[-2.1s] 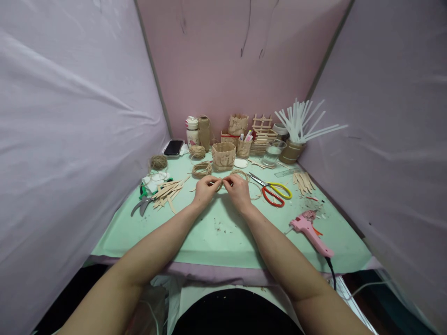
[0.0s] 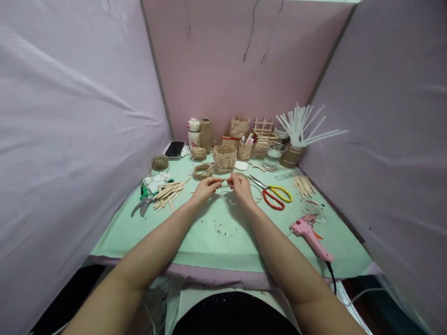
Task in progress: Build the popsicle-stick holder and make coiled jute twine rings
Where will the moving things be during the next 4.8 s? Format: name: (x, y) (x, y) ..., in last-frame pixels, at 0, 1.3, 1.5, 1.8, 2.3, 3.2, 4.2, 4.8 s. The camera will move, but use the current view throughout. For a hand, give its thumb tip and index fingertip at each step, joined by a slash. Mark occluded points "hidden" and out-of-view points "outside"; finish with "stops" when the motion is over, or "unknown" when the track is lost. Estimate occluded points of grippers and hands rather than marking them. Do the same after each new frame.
right hand: (231, 173)/(227, 181) (224, 179)/(225, 182) (223, 182)/(221, 185) (224, 185)/(220, 188) (225, 183)/(223, 183) (226, 179)/(225, 181) (226, 180)/(225, 183) (226, 182)/(224, 186)

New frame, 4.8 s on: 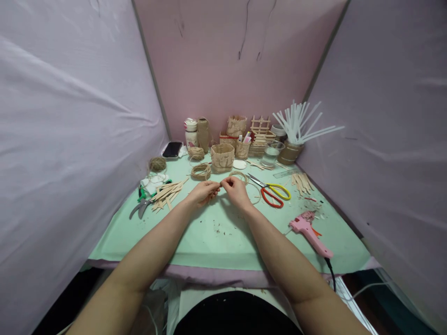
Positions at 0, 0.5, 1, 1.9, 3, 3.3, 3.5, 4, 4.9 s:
left hand: (223, 184)/(220, 188) (221, 185)/(222, 184) (218, 179)/(218, 183) (221, 180)/(220, 183) (220, 179)/(219, 180) (223, 180)/(222, 182) (224, 181)/(222, 182) (225, 180)/(223, 182) (220, 181)/(219, 178)

